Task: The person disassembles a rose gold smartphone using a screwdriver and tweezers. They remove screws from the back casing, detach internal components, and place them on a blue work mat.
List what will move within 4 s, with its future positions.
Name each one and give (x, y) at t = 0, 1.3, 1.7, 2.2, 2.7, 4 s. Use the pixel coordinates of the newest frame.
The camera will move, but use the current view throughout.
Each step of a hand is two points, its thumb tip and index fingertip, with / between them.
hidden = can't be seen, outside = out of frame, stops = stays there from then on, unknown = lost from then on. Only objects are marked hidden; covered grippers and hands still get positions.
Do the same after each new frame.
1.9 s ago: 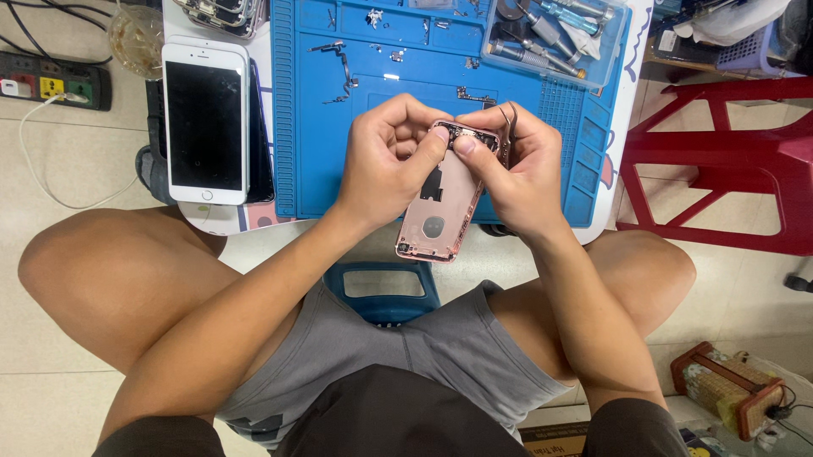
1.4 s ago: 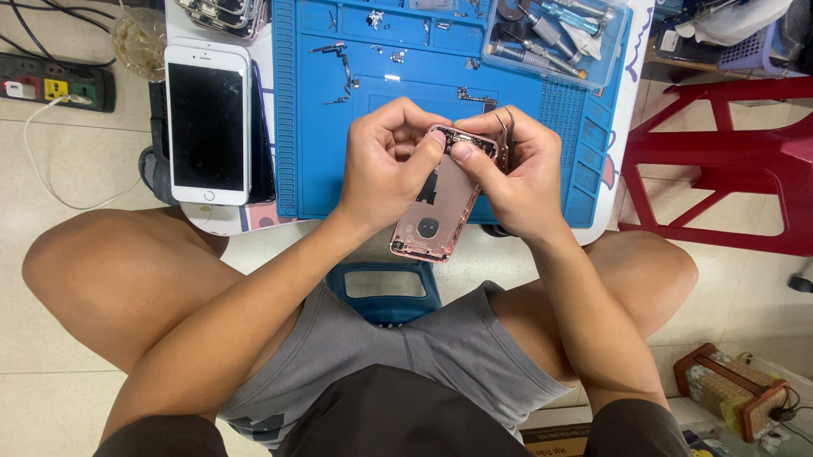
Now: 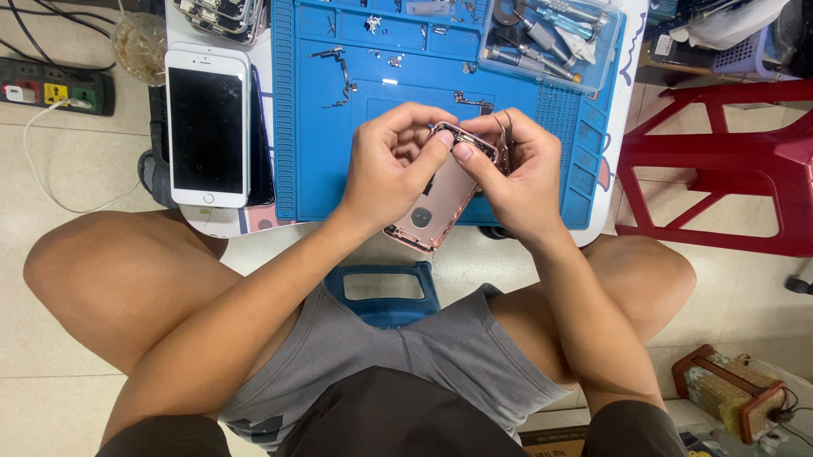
rose gold phone back casing: (440, 189) (411, 131) (398, 125) stops
metal tweezers: (504, 142) (585, 124) (568, 130) (599, 158) stops
silver precision screwdriver: (542, 36) (542, 36) (542, 36) (542, 36) (547, 33) (522, 107)
left hand: (444, 135)/(453, 119) (424, 172)/(437, 99) (437, 159)/(432, 145) (414, 179)/(408, 194) (418, 184)/(417, 189) (430, 107)/(447, 117)
right hand: (457, 144)/(465, 124) (546, 132)/(548, 123) (546, 140)/(547, 134) (572, 92)/(584, 92) (556, 45)/(562, 37) (499, 102)/(497, 96)

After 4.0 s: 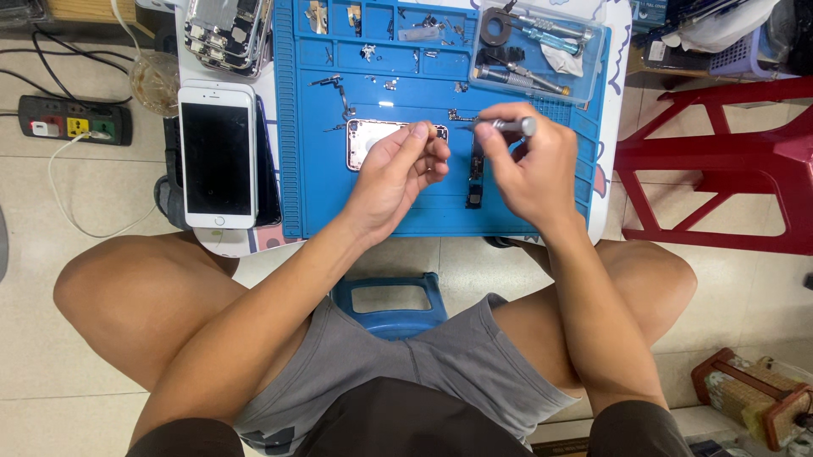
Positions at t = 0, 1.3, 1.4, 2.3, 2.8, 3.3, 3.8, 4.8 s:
silver precision screwdriver: (503, 126) (502, 147) stops
left hand: (422, 127)/(438, 136) (429, 137)/(447, 142) stops
right hand: (485, 121)/(483, 115) (493, 143)/(483, 132) (494, 142)/(484, 131) (497, 135)/(487, 130) stops

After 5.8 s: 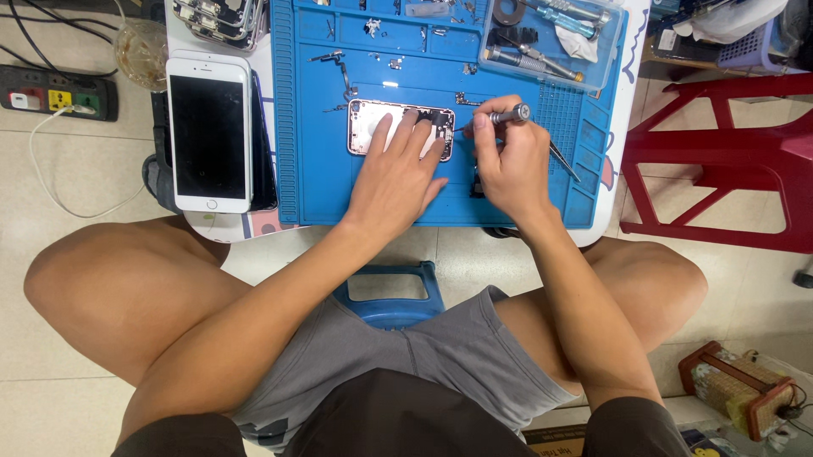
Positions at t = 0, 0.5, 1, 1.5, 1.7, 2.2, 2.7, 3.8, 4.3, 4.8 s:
silver precision screwdriver: (499, 118) (492, 116) (490, 117) (486, 117) (486, 116) (484, 116) (480, 115) (471, 115) stops
left hand: (443, 177)/(439, 144) (454, 184)/(445, 139) (446, 174)/(447, 132) (433, 165)/(444, 138) (424, 162)/(445, 138) (424, 161)/(446, 137) (425, 159)/(444, 140) (435, 163)/(446, 140) (441, 167)/(442, 135) (444, 166)/(443, 133)
right hand: (484, 112)/(480, 117) (478, 110)/(474, 115) (474, 112)/(471, 117) (470, 115)/(469, 120) (470, 115)/(469, 120) (467, 116)/(467, 120) (459, 115)/(467, 97) (471, 104)/(465, 101) (468, 103)/(464, 106) (463, 102)/(466, 99)

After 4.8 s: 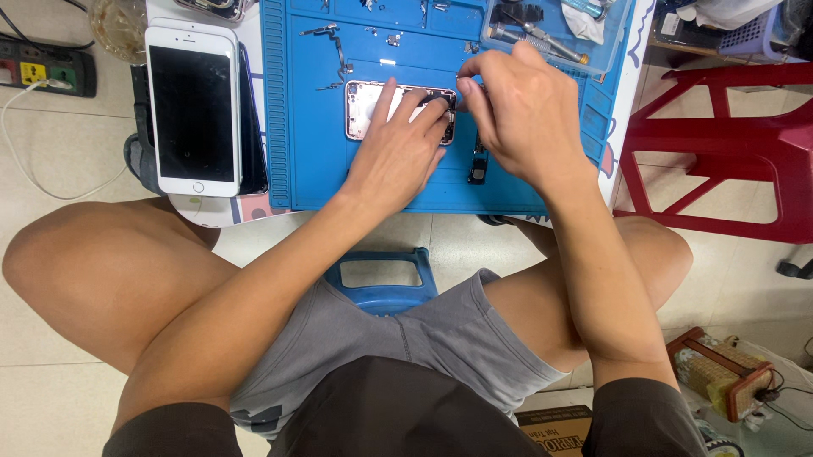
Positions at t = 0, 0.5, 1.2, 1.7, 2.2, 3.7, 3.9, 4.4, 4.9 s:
silver precision screwdriver: (478, 96) (479, 95) (478, 94) (485, 92) (484, 100) (482, 95) (482, 96) (484, 97) (519, 93)
left hand: (445, 150)/(443, 114) (444, 155)/(447, 110) (443, 156)/(446, 108) (449, 161)/(447, 116) (434, 154)/(449, 112) (449, 161)/(447, 116) stops
right hand: (467, 81)/(470, 78) (470, 87)/(470, 79) (470, 80)/(473, 77) (471, 89)/(478, 74) (475, 105)/(472, 88) (474, 83)/(478, 79) (475, 85)/(475, 80) (477, 84)/(477, 80) (533, 73)/(531, 68)

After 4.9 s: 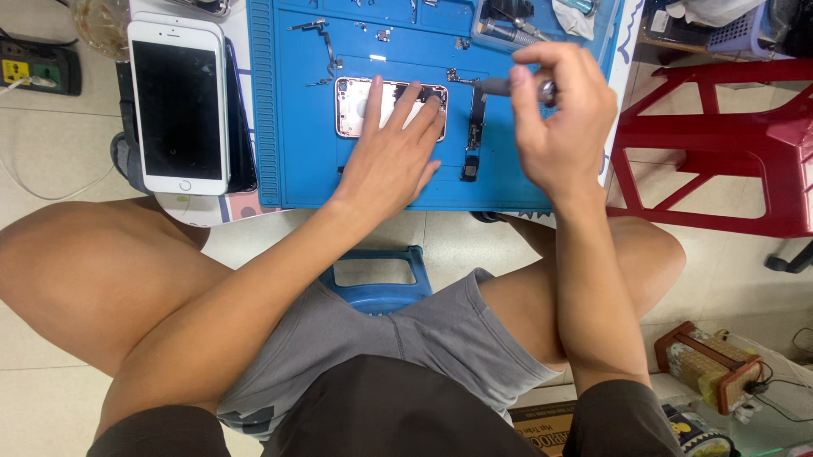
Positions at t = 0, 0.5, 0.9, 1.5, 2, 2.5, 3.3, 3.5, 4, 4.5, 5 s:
rose gold phone back casing: (391, 109) (391, 109) (391, 108) (399, 106) (436, 155) (440, 170) (435, 165) stops
silver precision screwdriver: (507, 88) (565, 66) (582, 86) (487, 111) (506, 108) (511, 129) (495, 145) (498, 138) stops
left hand: (440, 163)/(440, 111) (431, 152)/(443, 108) (425, 143)/(440, 85) (434, 126)/(455, 58) (445, 110)/(458, 72) (446, 114)/(463, 91) (447, 106)/(455, 86) (448, 105)/(458, 86) (441, 100)/(458, 86) stops
right hand: (521, 67)/(518, 63) (578, 57)/(578, 64) (600, 56)/(564, 66) (451, 113)/(457, 100) (470, 98)/(456, 88) (466, 113)/(454, 105) (460, 116)/(451, 105) (463, 112)/(454, 104) (463, 116)/(452, 106) stops

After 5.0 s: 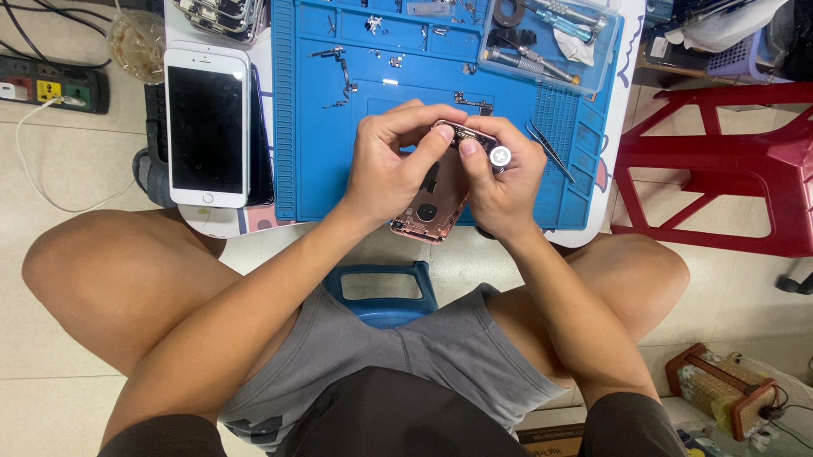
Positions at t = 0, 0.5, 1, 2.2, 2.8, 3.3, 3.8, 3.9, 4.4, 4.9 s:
rose gold phone back casing: (441, 183) (441, 183) (444, 183) (442, 183) (438, 180) (433, 180) (436, 181) (437, 170) (420, 122) (407, 138)
silver precision screwdriver: (499, 159) (498, 161) (500, 160) (498, 159) (495, 151) (487, 157) (490, 154) (497, 140) (513, 130) (582, 129)
left hand: (449, 125)/(463, 112) (448, 126)/(462, 116) (449, 126)/(467, 114) (454, 130)/(463, 112) (445, 121)/(458, 109) (441, 124)/(451, 113) (436, 124)/(452, 114) (445, 118)/(452, 86) (431, 153)/(440, 80) (408, 171)/(433, 113)
right hand: (466, 136)/(458, 127) (466, 138)/(459, 131) (469, 137)/(459, 129) (472, 135)/(455, 124) (467, 131)/(451, 122) (462, 137)/(449, 127) (464, 134)/(450, 123) (469, 126)/(458, 112) (490, 114)/(476, 104) (570, 107)/(523, 114)

